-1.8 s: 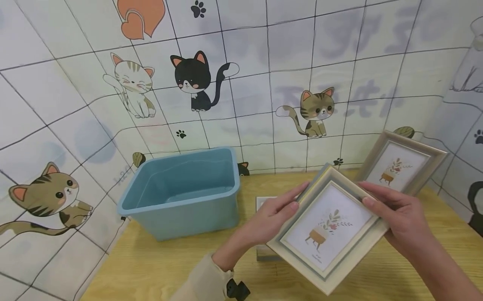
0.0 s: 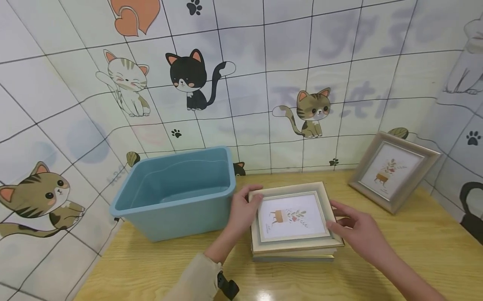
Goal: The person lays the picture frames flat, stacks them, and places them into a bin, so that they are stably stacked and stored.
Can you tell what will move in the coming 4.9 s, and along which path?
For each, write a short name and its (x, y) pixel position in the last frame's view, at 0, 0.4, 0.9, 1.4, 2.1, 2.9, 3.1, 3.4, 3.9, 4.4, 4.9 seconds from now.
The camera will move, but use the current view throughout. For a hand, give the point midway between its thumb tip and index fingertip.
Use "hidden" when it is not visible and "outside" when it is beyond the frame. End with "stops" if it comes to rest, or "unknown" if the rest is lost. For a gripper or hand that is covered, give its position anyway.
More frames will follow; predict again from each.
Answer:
taupe and silver picture frame: (390, 171) (390, 171) (390, 171) (390, 171) (390, 171) (390, 171) (390, 170) (389, 170) (390, 170) (386, 165) (349, 173)
left hand: (265, 190) (266, 191) (267, 192) (266, 194) (266, 193) (266, 193) (266, 194) (266, 193) (267, 193) (271, 187) (290, 161)
right hand: (331, 213) (327, 219) (327, 219) (326, 220) (360, 184) (420, 139) (416, 143) (416, 142) (428, 144) (434, 138) (382, 141)

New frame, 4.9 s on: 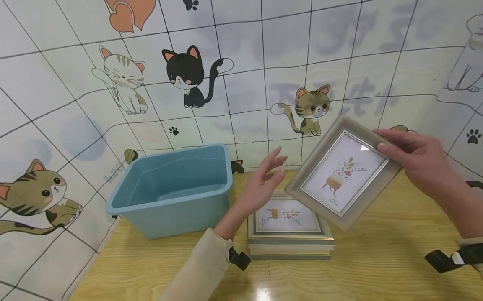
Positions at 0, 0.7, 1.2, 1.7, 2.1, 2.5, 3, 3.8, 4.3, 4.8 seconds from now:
taupe and silver picture frame: (343, 172) (305, 183) (304, 179) (305, 172) (302, 180) (298, 195) (290, 203) (285, 207) (284, 210) (286, 211)
left hand: (287, 159) (290, 146) (285, 157) (278, 163) (271, 166) (270, 172) (266, 176) (263, 179) (262, 184) (265, 184)
right hand: (380, 140) (333, 143) (339, 142) (345, 140) (346, 156) (339, 183) (332, 201) (328, 210) stops

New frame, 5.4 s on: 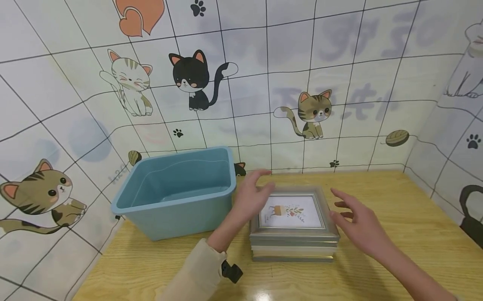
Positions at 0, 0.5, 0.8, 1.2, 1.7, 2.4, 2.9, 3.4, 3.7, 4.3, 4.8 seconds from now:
blue plastic bin: (180, 192) (180, 192) (180, 192) (180, 192) (181, 192) (185, 187) (192, 183) (203, 179) (208, 179) (209, 177) (215, 177)
left hand: (275, 177) (235, 167) (192, 175) (154, 183) (141, 188) (144, 182) (153, 175) (163, 169) (167, 168) (170, 167) (176, 166)
right hand: (333, 200) (297, 177) (267, 177) (232, 177) (221, 172) (223, 168) (230, 164) (239, 163) (244, 162) unknown

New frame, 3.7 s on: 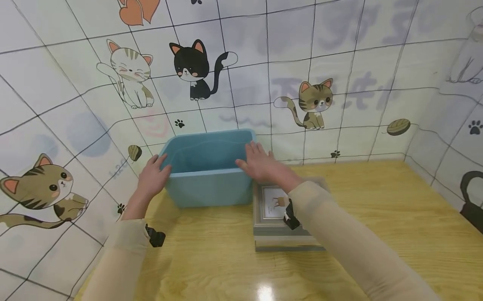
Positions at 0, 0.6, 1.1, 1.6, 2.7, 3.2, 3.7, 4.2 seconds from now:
blue plastic bin: (209, 168) (211, 168) (217, 167) (224, 167) (259, 162) (267, 161) stops
left hand: (169, 158) (171, 157) (177, 156) (185, 155) (223, 152) (232, 151) (225, 158) (259, 201)

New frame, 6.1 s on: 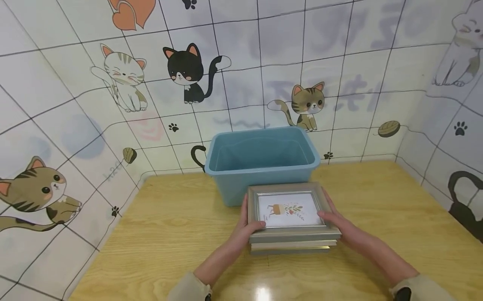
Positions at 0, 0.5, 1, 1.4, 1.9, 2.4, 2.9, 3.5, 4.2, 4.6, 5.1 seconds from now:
cream and gold picture frame: (293, 241) (293, 241) (293, 241) (293, 241) (294, 247) hidden hidden hidden hidden (283, 210) (274, 173)
taupe and silver picture frame: (288, 210) (289, 210) (289, 210) (289, 211) (290, 214) (290, 218) (291, 218) (290, 217) (286, 198) (279, 172) (268, 139)
stacked pair of white and gold-edged picture frames: (291, 247) (292, 248) (291, 247) (291, 248) (293, 251) hidden hidden hidden (288, 243) (280, 220) (272, 183)
left hand: (257, 207) (257, 207) (257, 207) (257, 208) (257, 210) (257, 215) (258, 210) (255, 206) (246, 190) (237, 164) (229, 135)
right hand: (324, 199) (324, 201) (324, 202) (325, 201) (326, 206) (331, 212) (332, 214) (332, 207) (334, 186) (330, 159) (313, 124)

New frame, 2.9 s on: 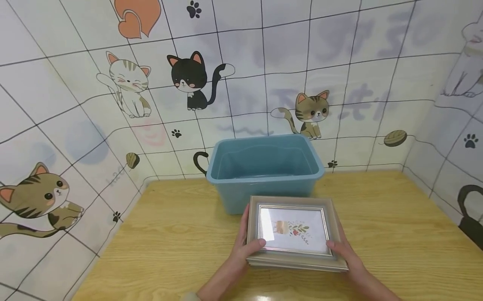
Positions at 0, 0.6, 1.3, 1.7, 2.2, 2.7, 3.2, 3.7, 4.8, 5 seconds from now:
cream and gold picture frame: hidden hidden hidden (284, 223) (275, 184) (275, 184) (276, 173) (271, 159) (259, 164) (262, 167)
taupe and silver picture frame: (293, 230) (292, 229) (288, 211) (281, 185) (271, 150) (271, 147) (271, 135) (268, 126) (259, 144) (261, 146)
stacked pair of white and gold-edged picture frames: hidden hidden (290, 257) (282, 234) (274, 196) (274, 197) (275, 188) (270, 171) (259, 173) (263, 174)
left hand: (259, 220) (256, 217) (247, 201) (238, 175) (231, 145) (229, 142) (225, 127) (229, 119) (236, 139) (240, 143)
right hand: (336, 226) (336, 220) (337, 199) (334, 171) (317, 135) (317, 130) (323, 115) (314, 113) (289, 133) (289, 135)

